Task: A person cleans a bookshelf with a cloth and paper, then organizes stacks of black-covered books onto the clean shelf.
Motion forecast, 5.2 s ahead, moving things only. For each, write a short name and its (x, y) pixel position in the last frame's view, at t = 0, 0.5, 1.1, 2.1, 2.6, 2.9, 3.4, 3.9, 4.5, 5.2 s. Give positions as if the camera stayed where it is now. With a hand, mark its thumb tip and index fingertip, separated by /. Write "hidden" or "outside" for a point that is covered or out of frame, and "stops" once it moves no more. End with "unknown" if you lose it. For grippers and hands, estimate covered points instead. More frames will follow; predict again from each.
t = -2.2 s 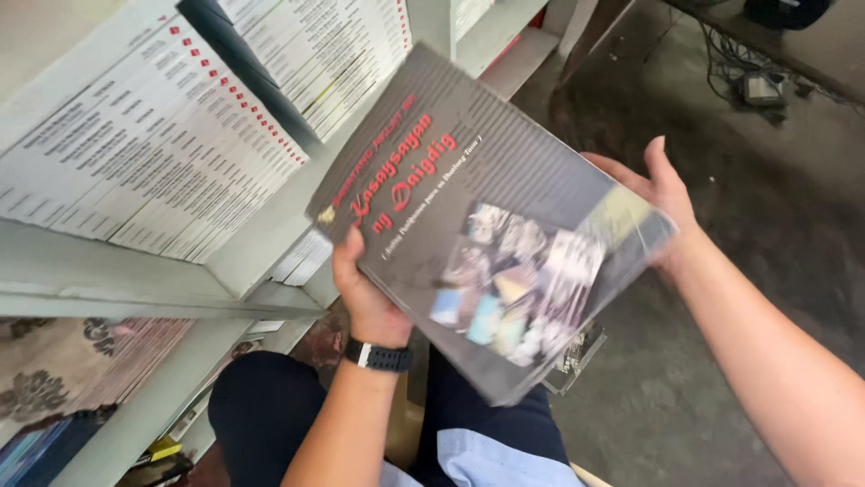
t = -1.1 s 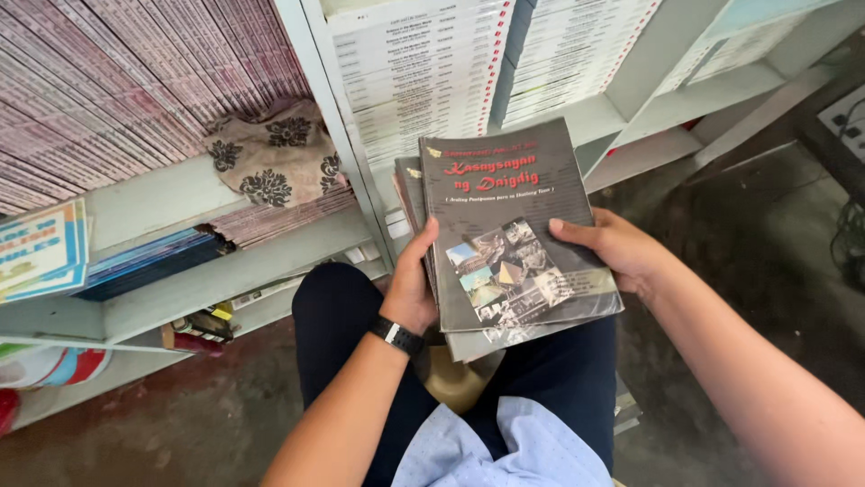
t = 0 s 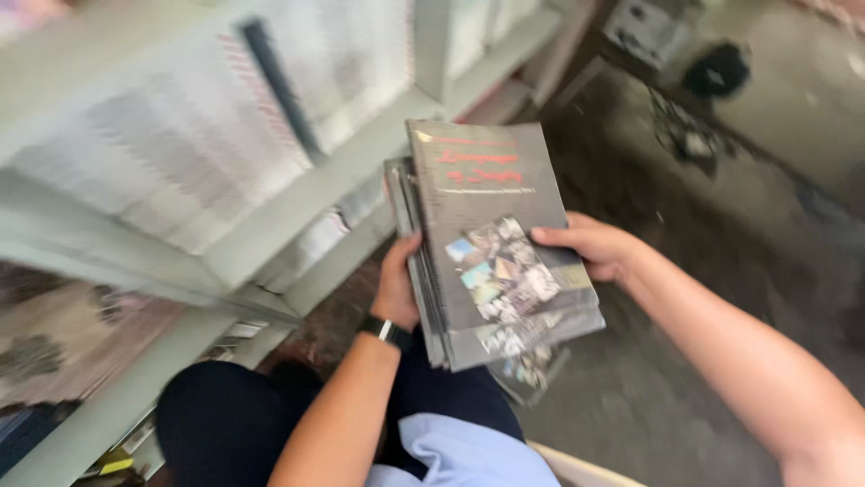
stack of black-covered books: (495, 243) (585, 327) (502, 328) stops
left hand: (431, 243)/(445, 241) (501, 293)/(495, 280) (444, 273)/(446, 265) (327, 314)/(294, 250) outside unknown
right hand: (525, 246)/(520, 239) (578, 337)/(588, 295) (522, 299)/(530, 275) (304, 271)/(258, 305) outside unknown

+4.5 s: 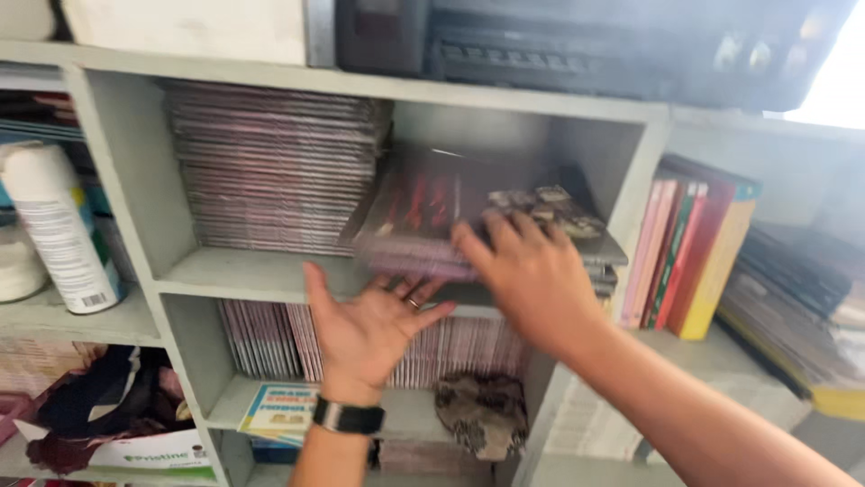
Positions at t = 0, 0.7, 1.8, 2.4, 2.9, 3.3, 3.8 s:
stack of black-covered books: (480, 223) (621, 482) outside outside hidden hidden hidden
left hand: (316, 274)/(405, 266) outside/(537, 473) outside outside outside (475, 453)/(474, 428) (381, 256)/(383, 236)
right hand: (489, 266)/(460, 238) outside outside outside outside (549, 419)/(541, 396) (452, 261)/(450, 203)

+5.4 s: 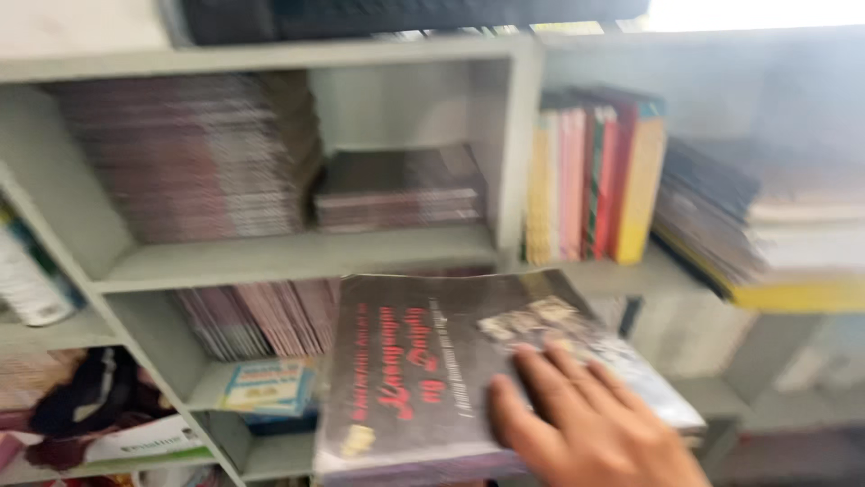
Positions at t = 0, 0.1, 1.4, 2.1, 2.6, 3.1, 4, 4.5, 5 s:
stack of black-covered books: (487, 372) (626, 422) outside hidden hidden hidden hidden hidden hidden
stack of black-covered books: (400, 183) (400, 183) (400, 183) (400, 183) (400, 183) (400, 183) (415, 185) (420, 313) (747, 482)
right hand: (523, 421)/(502, 397) outside/(627, 441) outside (657, 451)/(641, 419) (464, 312)/(461, 297) (420, 240)/(410, 195) (422, 224)/(403, 190) (439, 354)/(399, 334) outside

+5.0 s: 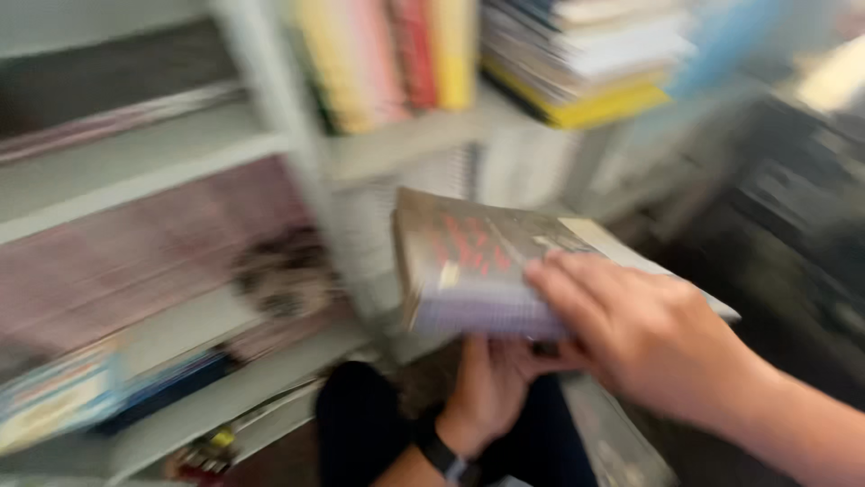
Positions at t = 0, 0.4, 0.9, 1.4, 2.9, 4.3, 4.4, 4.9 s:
stack of black-covered books: (534, 271) (664, 383) (642, 436) (611, 443) hidden (636, 448) stops
stack of black-covered books: (115, 95) hidden hidden hidden (50, 39) (547, 229) (617, 237) (732, 388)
left hand: (482, 328)/(528, 302) (535, 357)/(538, 346) (533, 356)/(535, 347) (520, 359)/(524, 349) outside (495, 248)/(525, 223) (541, 273)/(565, 250) (622, 394)/(628, 377)
right hand: (556, 348)/(538, 278) (670, 419)/(671, 373) (635, 480)/(625, 432) (590, 453)/(590, 441) (164, 72)/(116, 36) (610, 266)/(560, 230) (672, 282)/(621, 238) (742, 434)/(744, 416)

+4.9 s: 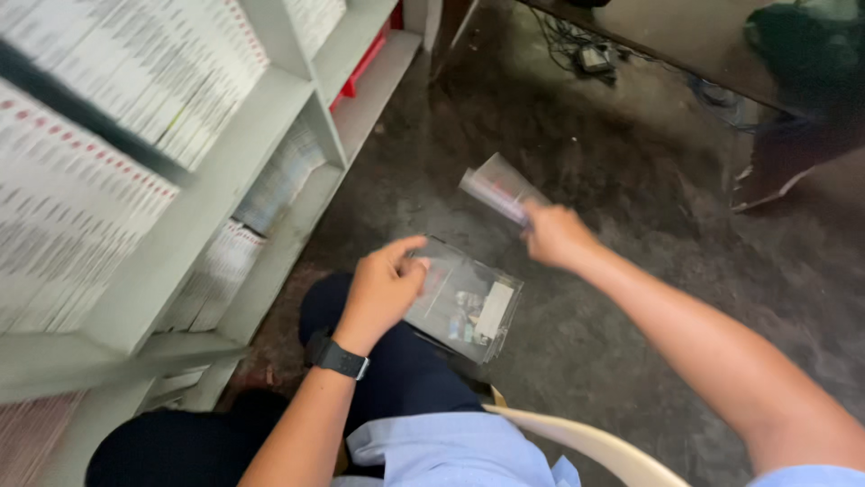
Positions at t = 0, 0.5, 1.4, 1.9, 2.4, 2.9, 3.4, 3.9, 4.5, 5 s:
stack of black-covered books: (511, 196) (495, 244) (405, 278) hidden hidden hidden hidden hidden hidden hidden
left hand: (421, 268)/(423, 245) (423, 269)/(411, 240) (219, 358)/(175, 331) outside outside outside outside outside outside outside
right hand: (531, 229)/(528, 212) (489, 287)/(477, 264) (275, 237)/(248, 224) (6, 431)/outside (46, 474)/(22, 475) outside outside outside outside unknown

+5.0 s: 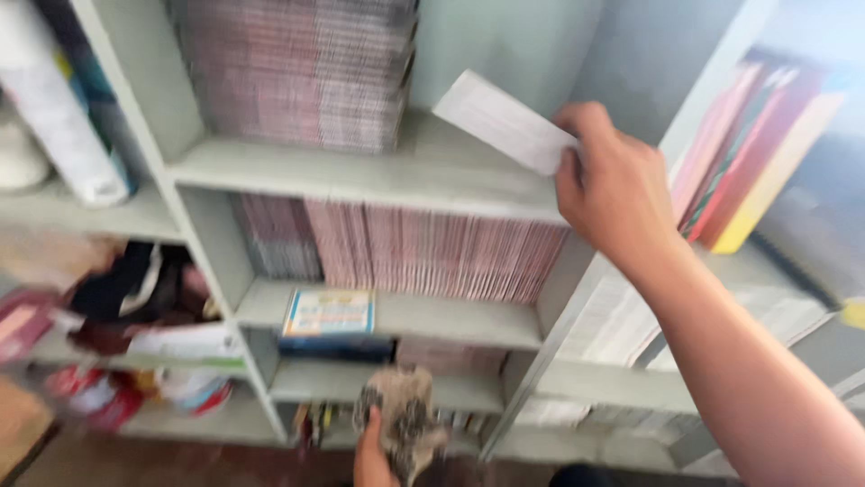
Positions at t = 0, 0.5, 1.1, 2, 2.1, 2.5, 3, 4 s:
beige cloth with black floral print: (401, 419) (430, 343) (395, 183) (388, 185) (387, 186) (392, 184) (397, 187) (384, 184)
colorful paper label with white back: (504, 123) (498, 119) (494, 116) (496, 110) (497, 112) (512, 135) (506, 133) (440, 139)
left hand: (374, 412)/(394, 418) (457, 388)/(437, 353) (390, 196)/(382, 195) (384, 204)/(374, 204) (384, 201)/(374, 205) (383, 199)/(374, 204) (388, 198)/(377, 207) (369, 208)/(369, 184)
right hand: (575, 167)/(567, 132) (535, 144)/(539, 133) (502, 132)/(487, 120) (518, 114)/(508, 104) (517, 117)/(511, 109) (528, 139)/(513, 125) (517, 145)/(509, 147) (445, 155)/(432, 141)

